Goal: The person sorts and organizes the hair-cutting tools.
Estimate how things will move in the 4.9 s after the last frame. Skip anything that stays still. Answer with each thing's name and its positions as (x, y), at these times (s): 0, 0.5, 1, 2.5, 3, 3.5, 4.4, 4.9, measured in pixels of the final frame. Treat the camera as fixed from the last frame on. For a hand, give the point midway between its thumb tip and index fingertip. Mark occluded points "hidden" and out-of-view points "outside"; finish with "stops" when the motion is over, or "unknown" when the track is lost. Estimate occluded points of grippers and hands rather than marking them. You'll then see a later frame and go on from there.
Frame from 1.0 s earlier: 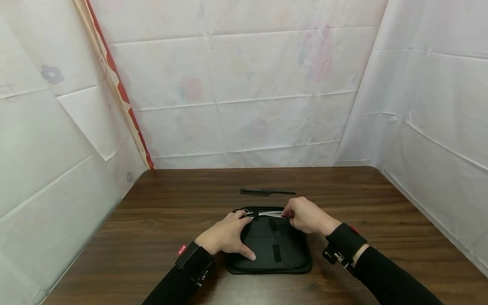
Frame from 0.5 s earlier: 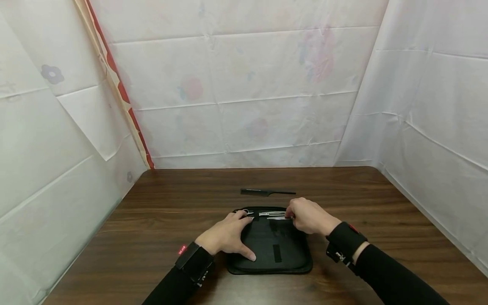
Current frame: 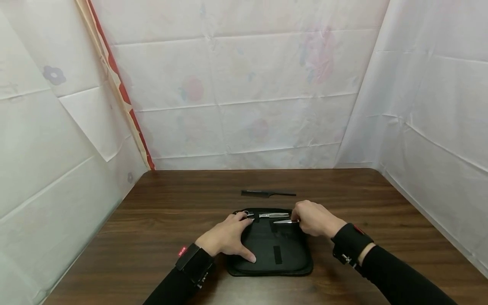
silver thinning scissors: (293, 222) (295, 223) (295, 223) (287, 224) (286, 224) (285, 224) (282, 225) (280, 225)
right hand: (290, 222) (294, 224) (291, 224) (283, 224) (281, 224) (280, 225) (277, 224) (275, 225)

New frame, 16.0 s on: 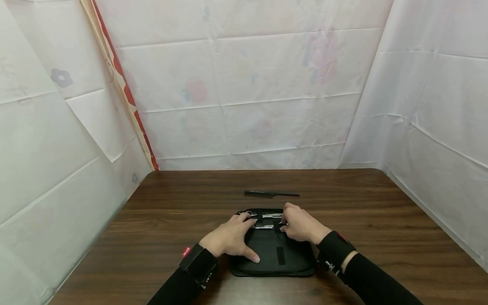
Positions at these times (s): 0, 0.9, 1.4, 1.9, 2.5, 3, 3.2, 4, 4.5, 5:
black tail comb: (271, 194) (271, 194) (271, 194) (271, 194) (271, 194) (271, 194) (271, 194) (272, 202) (279, 201) (280, 201)
right hand: (277, 229) (276, 230) (277, 230) (275, 215) (275, 195) (273, 198) (268, 199) (275, 203) (280, 203) (283, 205)

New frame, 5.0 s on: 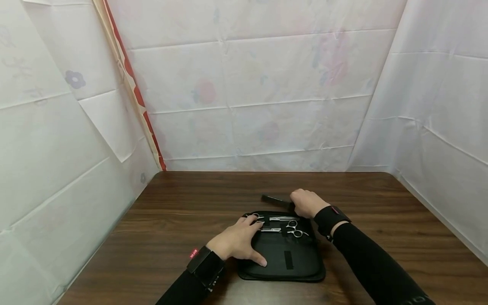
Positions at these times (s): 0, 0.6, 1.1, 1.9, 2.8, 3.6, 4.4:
black tail comb: (287, 203) (286, 203) (284, 207) (275, 217) (276, 226) (278, 234) hidden
right hand: (291, 208) (290, 210) (289, 213) (288, 224) (278, 236) (281, 238) unknown

